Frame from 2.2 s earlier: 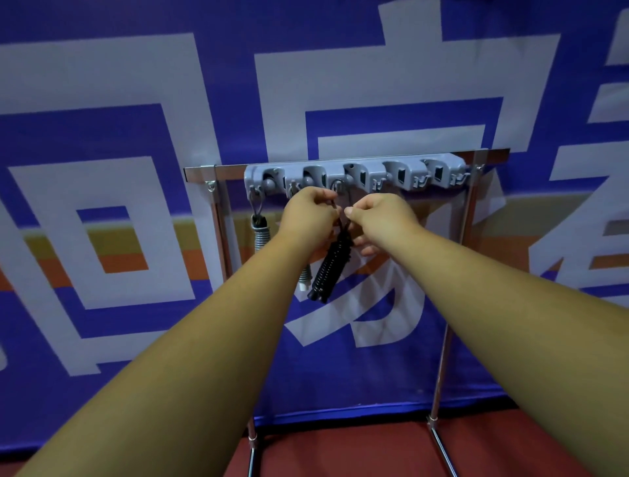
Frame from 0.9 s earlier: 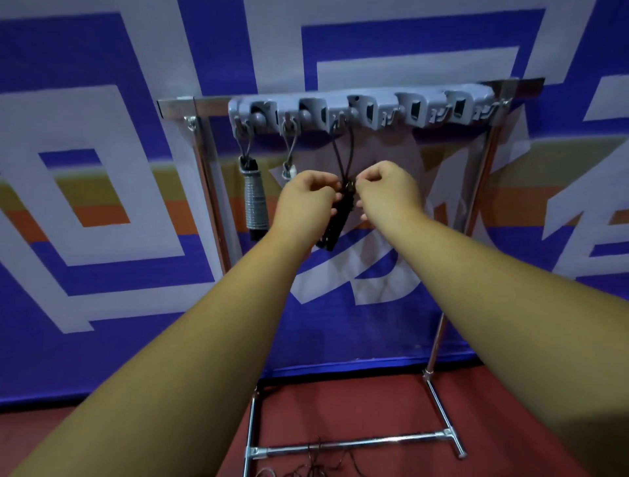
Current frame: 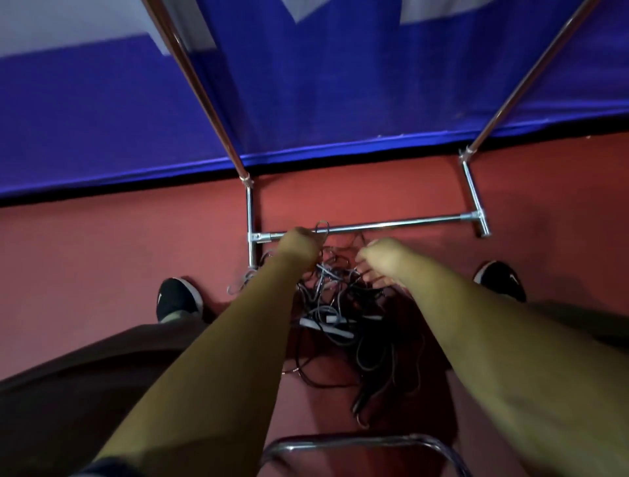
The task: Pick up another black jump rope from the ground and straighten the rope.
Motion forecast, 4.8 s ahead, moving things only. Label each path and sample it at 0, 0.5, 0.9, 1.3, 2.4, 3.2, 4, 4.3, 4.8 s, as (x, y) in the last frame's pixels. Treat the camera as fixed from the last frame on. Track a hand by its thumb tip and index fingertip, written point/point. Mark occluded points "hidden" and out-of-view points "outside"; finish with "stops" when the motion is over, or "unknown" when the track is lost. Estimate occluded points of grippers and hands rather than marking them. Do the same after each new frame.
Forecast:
black jump rope with smooth handles: hidden hidden hidden hidden (276, 378) (299, 269) (466, 178) (401, 224) (446, 128)
left hand: (319, 240)/(320, 243) (316, 325)/(316, 322) (321, 289)/(318, 297) (322, 260)/(325, 274) (274, 348)/(268, 343) (287, 303)/(283, 287) (282, 149)/(274, 139) (260, 130)/(288, 119) (354, 217)/(380, 214)
right hand: (363, 255)/(357, 263) (348, 308)/(345, 317) (342, 314)/(333, 311) (321, 298)/(329, 296) (299, 332)/(294, 342) (305, 291)/(298, 292) (410, 169)/(417, 187) (347, 234)/(338, 234) (408, 67)/(381, 92)

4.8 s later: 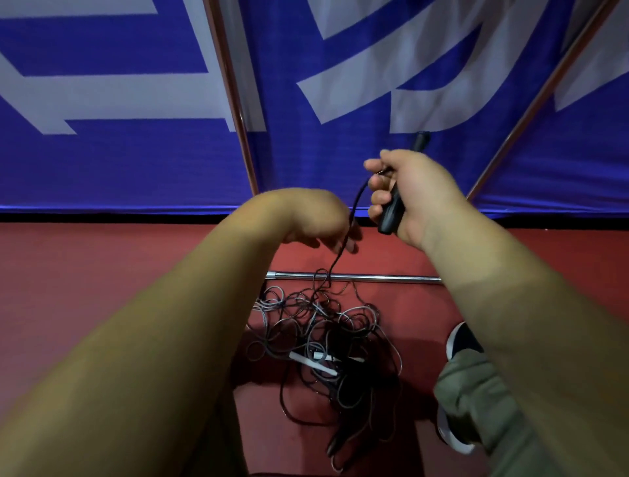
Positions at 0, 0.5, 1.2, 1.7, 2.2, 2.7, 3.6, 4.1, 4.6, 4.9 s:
black jump rope with smooth handles: (401, 192) (401, 205) (394, 191) (392, 224) (375, 214) (384, 191) (397, 227) (391, 195) (409, 185) (399, 228)
left hand: (344, 241)/(361, 242) (342, 182)/(350, 184) (336, 245)/(357, 245) (338, 169)/(347, 177) (281, 133)/(291, 136) (317, 204)/(333, 201) (332, 161)/(339, 164) (312, 215)/(345, 211) (368, 237)/(367, 239) (333, 170)/(339, 171)
right hand: (380, 158)/(364, 168) (379, 169)/(364, 194) (368, 170)/(362, 170) (366, 224)/(353, 216) (342, 188)/(338, 213) (352, 170)/(344, 174) (371, 225)/(344, 229) (364, 172)/(355, 172) (398, 167)/(382, 165) (378, 231)/(355, 236)

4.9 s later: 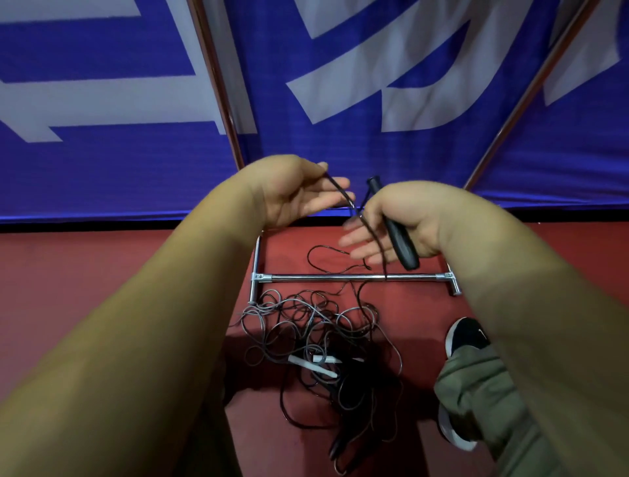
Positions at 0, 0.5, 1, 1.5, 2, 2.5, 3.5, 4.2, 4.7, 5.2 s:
black jump rope with smooth handles: (394, 227) (388, 198) (407, 201) (382, 212) (404, 189) (406, 186) (376, 214) (381, 202) (366, 221) (374, 205)
left hand: (326, 171)/(331, 171) (303, 218)/(331, 209) (336, 191)/(347, 199) (290, 160)/(312, 170) (345, 183)/(352, 234) (335, 213)/(341, 226) (339, 185)/(331, 205) (321, 206)/(336, 206) (312, 201)/(328, 188) (320, 195)/(330, 180)
right hand: (373, 231)/(350, 236) (358, 177)/(341, 177) (382, 190)/(365, 185) (347, 195)/(338, 201) (386, 160)/(376, 154) (398, 158)/(382, 155) (346, 200)/(338, 201) (340, 180)/(348, 184) (334, 198)/(333, 203) (351, 182)/(354, 182)

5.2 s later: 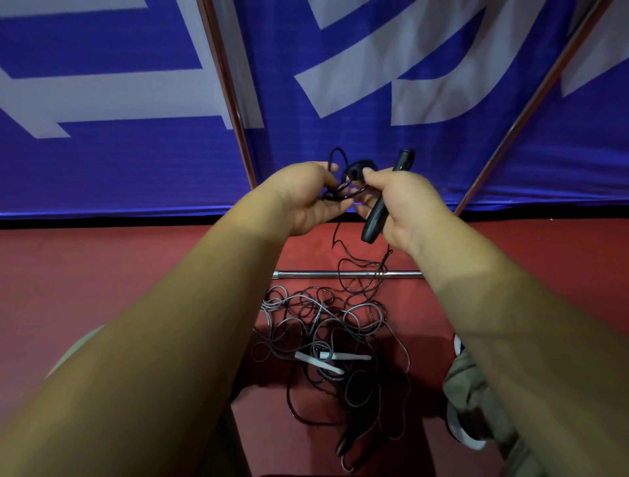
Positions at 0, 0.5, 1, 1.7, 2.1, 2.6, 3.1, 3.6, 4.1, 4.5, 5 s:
black jump rope with smooth handles: (384, 200) (385, 217) (355, 219) (359, 228) (361, 226) (352, 186) (361, 177) (360, 172) (356, 173) stops
left hand: (329, 190)/(339, 174) (306, 150)/(319, 146) (308, 161)/(316, 152) (301, 184)/(313, 183) (322, 202)/(344, 187) (315, 158)/(320, 168) (331, 144)/(329, 154) (333, 132)/(340, 155) (322, 137)/(338, 137) (341, 136)/(353, 131) (339, 131)/(342, 129)
right hand: (361, 176)/(364, 176) (367, 203)/(368, 201) (361, 208)/(360, 207) (315, 224)/(334, 226) (315, 224)/(333, 233) (336, 208)/(354, 193) (362, 188)/(354, 184) (357, 184)/(363, 197) (352, 202)/(340, 182) (322, 194)/(331, 187) (319, 195)/(325, 190)

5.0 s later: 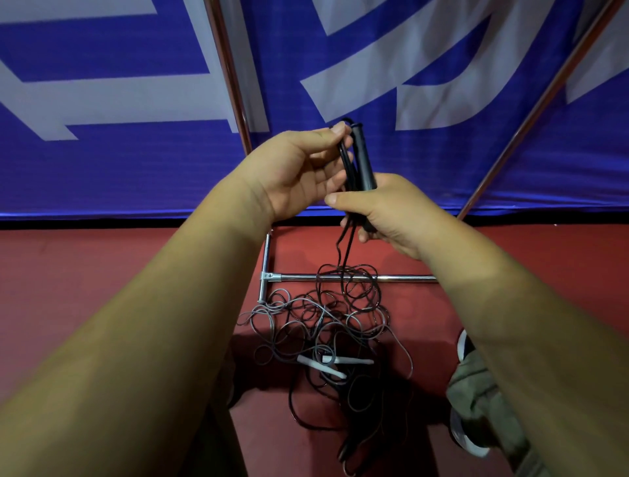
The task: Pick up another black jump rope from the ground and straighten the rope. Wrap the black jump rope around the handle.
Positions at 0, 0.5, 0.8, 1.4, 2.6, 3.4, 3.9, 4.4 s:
black jump rope with smooth handles: (360, 178) (360, 180) (359, 183) (369, 167) (417, 125) (364, 171) (343, 261) (369, 222)
left hand: (345, 137)/(349, 135) (345, 141)/(347, 145) (348, 140)/(348, 145) (325, 153)/(333, 166) (369, 227)/(384, 212) (319, 175)/(324, 168) (349, 216)/(345, 202) (347, 212)/(352, 202)
right hand: (325, 199)/(331, 194) (329, 201)/(331, 193) (338, 206)/(337, 196) (348, 183)/(347, 186) (391, 127)/(385, 130) (347, 198)/(344, 201) (350, 297)/(344, 290) (370, 248)/(371, 250)

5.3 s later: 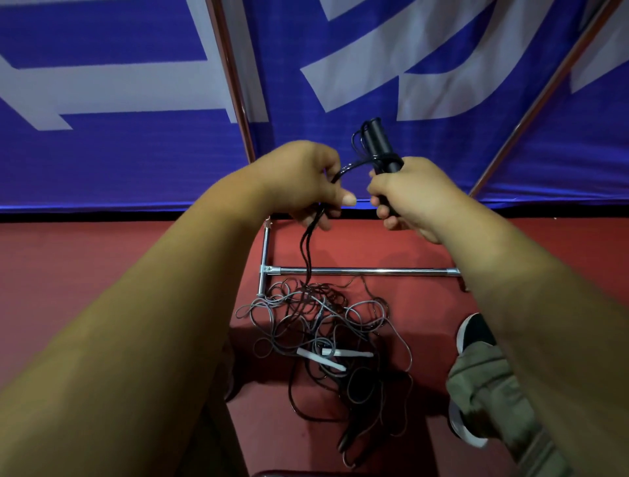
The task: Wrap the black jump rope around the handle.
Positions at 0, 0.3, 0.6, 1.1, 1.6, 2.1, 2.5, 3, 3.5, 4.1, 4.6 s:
black jump rope with smooth handles: (385, 164) (392, 165) (398, 151) (363, 159) (361, 159) (357, 157) (363, 159) (374, 168) (367, 158) (351, 174) (353, 243)
left hand: (349, 201)/(327, 191) (369, 135)/(353, 160) (355, 175)/(340, 205) (368, 122)/(370, 154) (359, 122)/(361, 145) (359, 115)/(352, 144) (364, 117)/(350, 152) (357, 168)/(357, 190) (346, 216)/(350, 233) (341, 202)/(343, 209) (346, 211)/(361, 202)
right hand: (374, 191)/(372, 183) (382, 193)/(384, 186) (388, 174)/(391, 157) (358, 191)/(365, 168) (348, 194)/(358, 174) (358, 190)/(354, 188) (358, 191)/(355, 181) (371, 196)/(365, 194) (343, 162)/(354, 177) (351, 193)/(365, 200) (355, 259)/(365, 265)

